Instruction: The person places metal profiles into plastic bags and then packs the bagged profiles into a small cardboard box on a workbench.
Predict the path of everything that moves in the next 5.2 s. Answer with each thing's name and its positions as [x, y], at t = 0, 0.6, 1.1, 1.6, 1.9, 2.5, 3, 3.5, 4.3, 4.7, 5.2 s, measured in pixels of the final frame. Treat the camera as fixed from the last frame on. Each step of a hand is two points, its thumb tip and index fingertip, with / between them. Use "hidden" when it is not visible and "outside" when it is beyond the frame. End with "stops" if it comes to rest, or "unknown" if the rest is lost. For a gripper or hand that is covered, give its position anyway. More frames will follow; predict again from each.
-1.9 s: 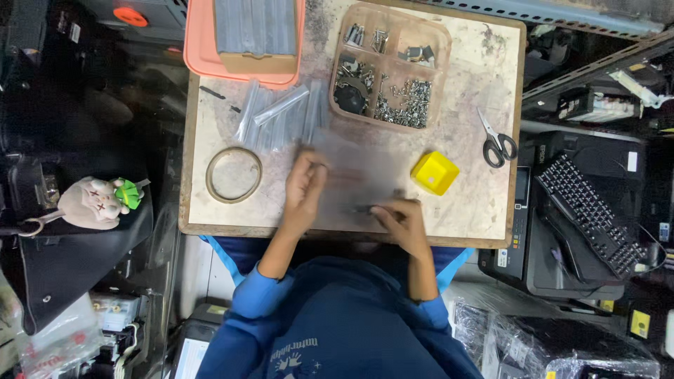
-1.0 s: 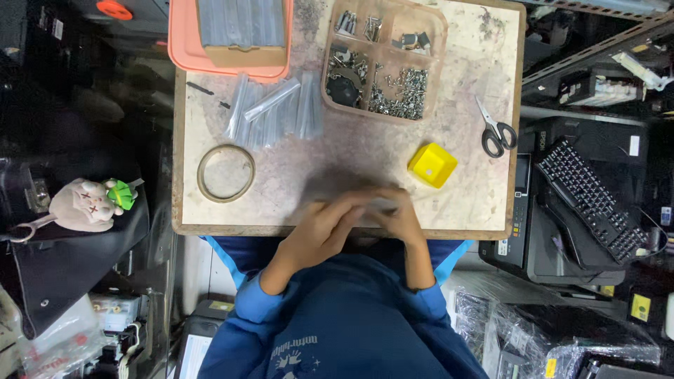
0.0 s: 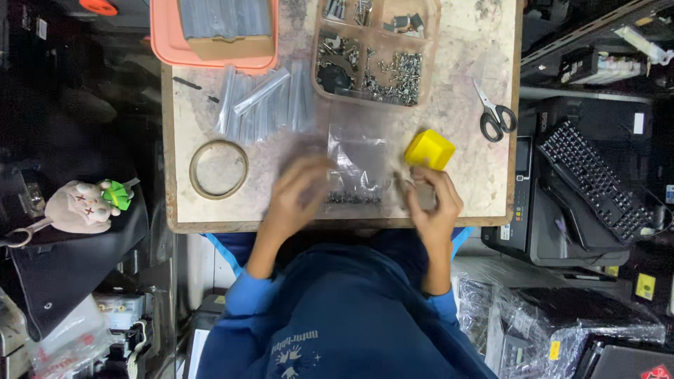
clear plastic bag with small metal parts: [355, 168] [354, 175] [355, 173] [356, 164] [353, 164] [352, 165] [350, 151] [349, 158] stops
left hand: [331, 184]/[335, 170] [341, 208]/[342, 203] [335, 200]/[334, 201] [343, 187]/[344, 185] [346, 202]/[354, 194] [338, 194]/[332, 190] [335, 174]/[355, 156] [339, 195]/[344, 191] [326, 199]/[333, 187] [321, 188]/[320, 188] [328, 194]/[336, 179]
right hand: [404, 184]/[414, 169] [366, 208]/[361, 201] [373, 208]/[373, 212] [359, 203]/[355, 197] [363, 200]/[361, 186] [375, 188]/[371, 183] [340, 197]/[331, 191] [364, 203]/[361, 201] [378, 183]/[373, 164] [378, 172]/[376, 162] [380, 180]/[367, 163]

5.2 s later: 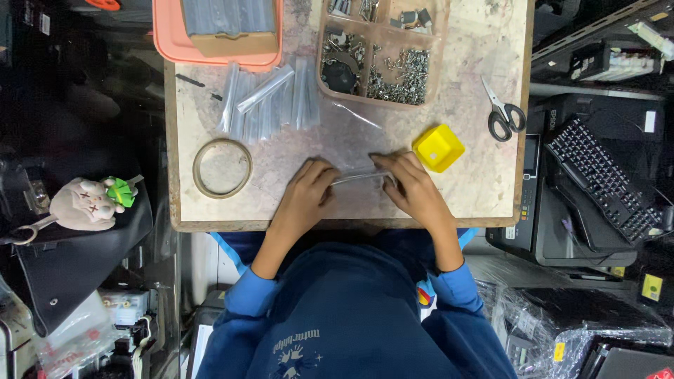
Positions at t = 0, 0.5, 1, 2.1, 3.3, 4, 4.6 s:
clear plastic bag with small metal parts: [355, 156] [355, 157] [355, 155] [357, 161] [360, 163] [363, 169] [371, 164]
left hand: [332, 192]/[339, 176] [328, 175]/[327, 177] [333, 177]/[339, 167] [331, 169]/[332, 168] [338, 166]/[335, 163] [361, 157]/[361, 153] [361, 176]/[364, 174]
right hand: [385, 177]/[372, 160] [384, 168]/[385, 138] [379, 170]/[371, 152] [385, 168]/[376, 150] [384, 163]/[379, 148] [371, 170]/[370, 167] [440, 122]/[433, 127]

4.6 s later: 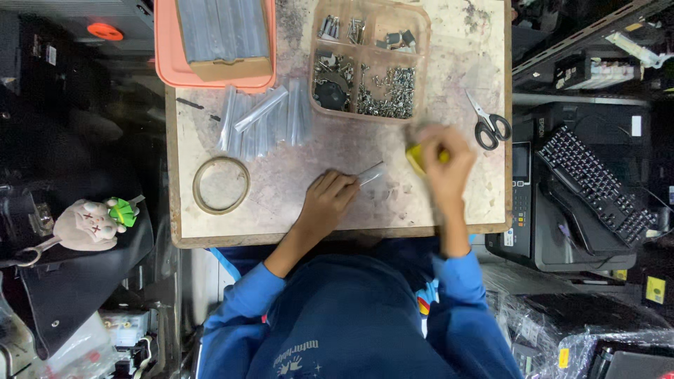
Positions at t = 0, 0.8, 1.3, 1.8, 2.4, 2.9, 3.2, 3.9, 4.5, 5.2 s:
clear plastic bag with small metal parts: [364, 176] [366, 176] [362, 173] [360, 172] [359, 172] [360, 174] [361, 172] [362, 181] [387, 207] [395, 245]
left hand: [356, 188]/[358, 185] [357, 187]/[361, 184] [353, 185]/[353, 187] [353, 186]/[352, 190] [346, 181]/[344, 193] [356, 183]/[349, 193] [356, 184]/[350, 193] [348, 188]/[344, 187] [372, 211]/[365, 207] [385, 258]/[385, 234]
right hand: [428, 134]/[421, 139] [435, 76]/[437, 80] [397, 164]/[386, 146] [371, 204]/[363, 180] [364, 205]/[360, 183] [365, 210]/[361, 186] [369, 218]/[362, 195] [375, 196]/[373, 181] [380, 211]/[382, 200] [390, 252]/[395, 245]

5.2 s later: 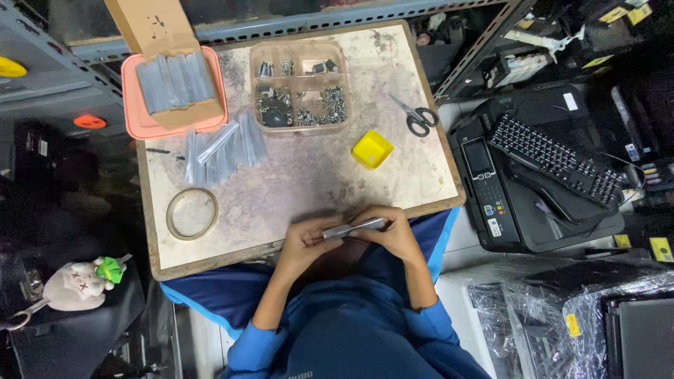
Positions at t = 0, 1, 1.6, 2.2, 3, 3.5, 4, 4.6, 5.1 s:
clear plastic bag with small metal parts: [353, 227] [304, 235] [358, 230] [331, 231] [263, 151] hidden hidden hidden hidden
bunch of rolled plastic bags: [224, 151] [224, 151] [224, 151] [224, 151] [221, 148] [237, 142] [249, 136] [250, 154] [280, 176]
left hand: [347, 241]/[344, 221] [295, 251]/[293, 244] [357, 226]/[361, 223] [322, 220]/[332, 225] [196, 156]/[186, 148] [211, 143]/[185, 147] [258, 140]/[233, 144] [262, 154]/[250, 152] [274, 173]/[270, 163]
right hand: [349, 234]/[352, 226] [317, 224]/[313, 220] [366, 236]/[358, 222] [330, 229]/[318, 224] [268, 155]/[271, 148] [262, 150]/[262, 133] [256, 155]/[260, 139] [263, 166]/[248, 148] [272, 201]/[271, 121]

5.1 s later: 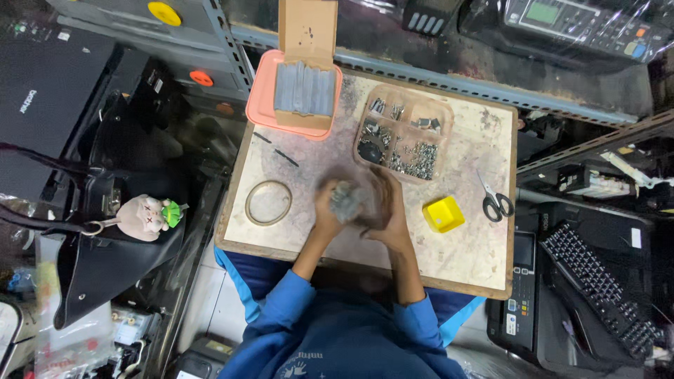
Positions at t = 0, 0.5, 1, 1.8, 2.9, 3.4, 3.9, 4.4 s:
bunch of rolled plastic bags: [347, 200] [359, 190] [362, 191] [362, 189] [365, 180] [379, 189] [384, 190] [371, 187]
small open cardboard box: [305, 77] [305, 77] [305, 77] [306, 77] [311, 91] [322, 160] stops
left hand: [351, 202]/[348, 190] [365, 213]/[348, 175] [318, 165]/[314, 126] [334, 139]/[321, 77] [313, 146]/[322, 84] [351, 217]/[334, 154] [342, 234]/[334, 147] [336, 231]/[320, 151]
right hand: [356, 239]/[381, 168] [335, 206]/[349, 180] [340, 199]/[352, 192] [339, 199]/[352, 190] [342, 197]/[353, 187] [368, 212]/[387, 185] [387, 218]/[398, 206] [376, 229]/[385, 216]

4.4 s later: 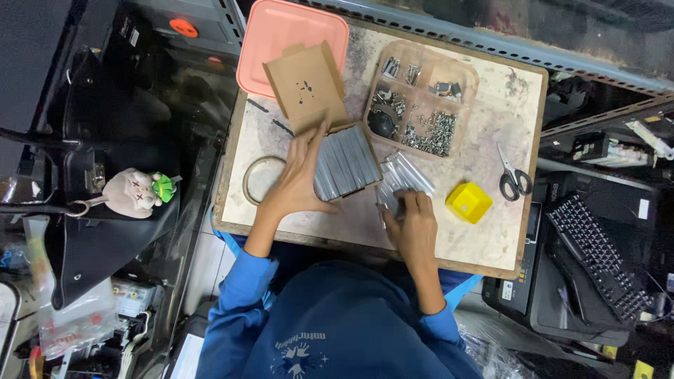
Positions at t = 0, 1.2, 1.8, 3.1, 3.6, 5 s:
rolled plastic bag: [392, 195] [363, 155] [364, 154] hidden hidden hidden
rolled plastic bag: hidden hidden [410, 170] [409, 177] [353, 157] [364, 153]
left hand: [344, 215]/[327, 126] [355, 199]/[338, 127] [353, 197]/[340, 126] [354, 194]/[339, 127] [355, 191]/[338, 127] [357, 189]/[340, 127]
right hand: [386, 211]/[397, 197] [362, 167]/[360, 154] [411, 179]/[415, 169] [413, 179]/[414, 169] [359, 146]/[354, 133] [393, 217]/[396, 205]

